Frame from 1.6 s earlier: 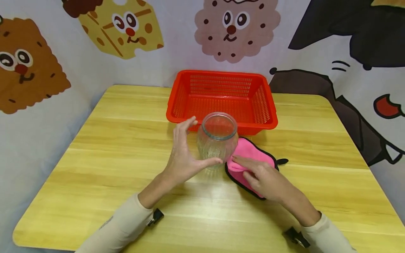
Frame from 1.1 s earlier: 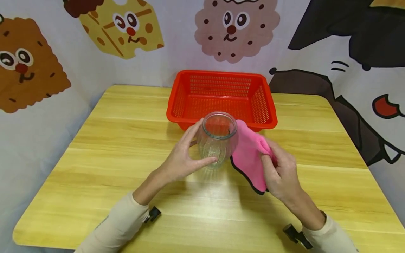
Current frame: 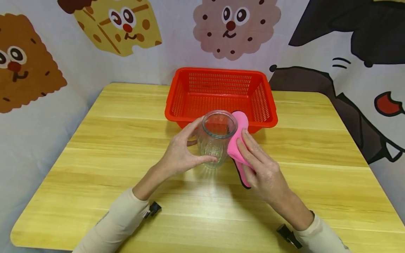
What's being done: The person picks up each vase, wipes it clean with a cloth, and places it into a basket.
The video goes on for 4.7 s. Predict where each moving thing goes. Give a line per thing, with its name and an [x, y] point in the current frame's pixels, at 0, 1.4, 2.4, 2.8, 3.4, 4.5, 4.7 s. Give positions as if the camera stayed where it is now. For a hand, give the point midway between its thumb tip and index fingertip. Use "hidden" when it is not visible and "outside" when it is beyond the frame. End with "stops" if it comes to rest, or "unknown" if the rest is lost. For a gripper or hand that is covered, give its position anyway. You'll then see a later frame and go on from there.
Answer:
pink cloth with black trim: [240, 145] [242, 153] [242, 161] [242, 161] [243, 163] stops
right hand: [241, 151] [245, 159] [245, 163] [246, 162] [245, 163] [240, 166] [239, 167]

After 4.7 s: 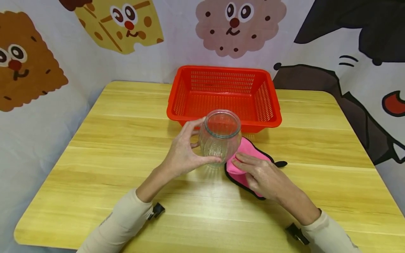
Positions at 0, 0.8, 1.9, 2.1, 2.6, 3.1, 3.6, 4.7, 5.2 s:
pink cloth with black trim: [249, 164] [251, 162] [250, 169] [260, 159] [248, 150] [243, 146] [243, 146] [244, 151] [244, 152]
right hand: [242, 168] [238, 168] [255, 160] [272, 151] [249, 147] [241, 149] [243, 152] [247, 157] [249, 158]

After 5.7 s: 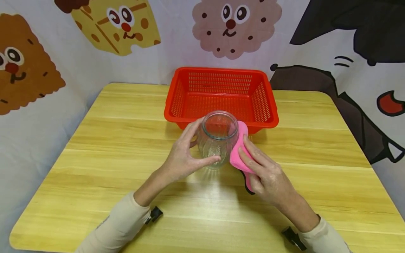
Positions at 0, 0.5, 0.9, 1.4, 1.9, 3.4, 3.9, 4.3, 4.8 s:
pink cloth with black trim: [241, 154] [242, 156] [242, 157] [242, 160] [242, 161] [245, 166] [248, 164] stops
right hand: [246, 159] [246, 162] [245, 162] [246, 164] [245, 164] [246, 167] [243, 168] [242, 169] [239, 169]

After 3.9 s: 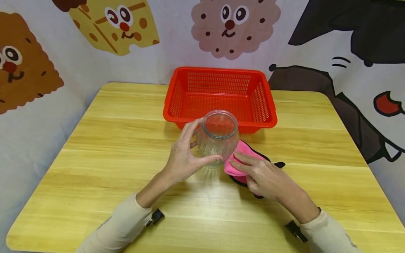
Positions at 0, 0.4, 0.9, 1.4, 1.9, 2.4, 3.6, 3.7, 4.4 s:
pink cloth with black trim: [247, 164] [247, 164] [246, 163] [247, 162] [247, 160] [248, 160] [245, 151] [243, 151] [241, 150]
right hand: [242, 168] [240, 168] [238, 169] [237, 169] [235, 170] [233, 170] [247, 150] [244, 152] [243, 153]

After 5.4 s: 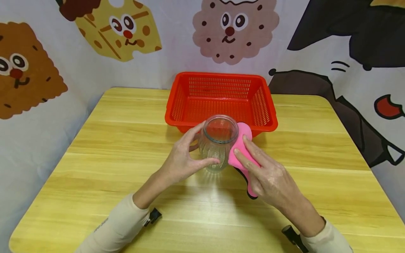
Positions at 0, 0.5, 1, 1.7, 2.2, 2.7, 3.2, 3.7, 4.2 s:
pink cloth with black trim: [242, 155] [243, 156] [244, 159] [245, 160] [244, 164] [245, 167] [248, 168] [250, 166] [250, 165]
right hand: [242, 161] [242, 162] [244, 163] [245, 165] [243, 168] [242, 171] [240, 173] [236, 175] [233, 176]

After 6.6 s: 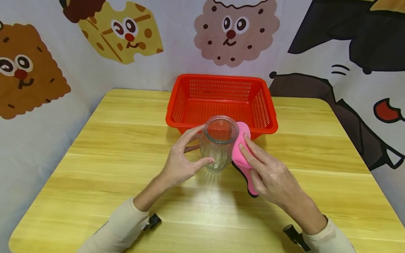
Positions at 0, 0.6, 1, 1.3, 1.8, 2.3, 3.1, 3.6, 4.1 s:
pink cloth with black trim: [244, 155] [245, 159] [244, 160] [244, 161] [244, 166] [244, 166] [245, 170] stops
right hand: [248, 157] [248, 162] [248, 162] [249, 164] [248, 167] [248, 167] [245, 169] [243, 172] [241, 173]

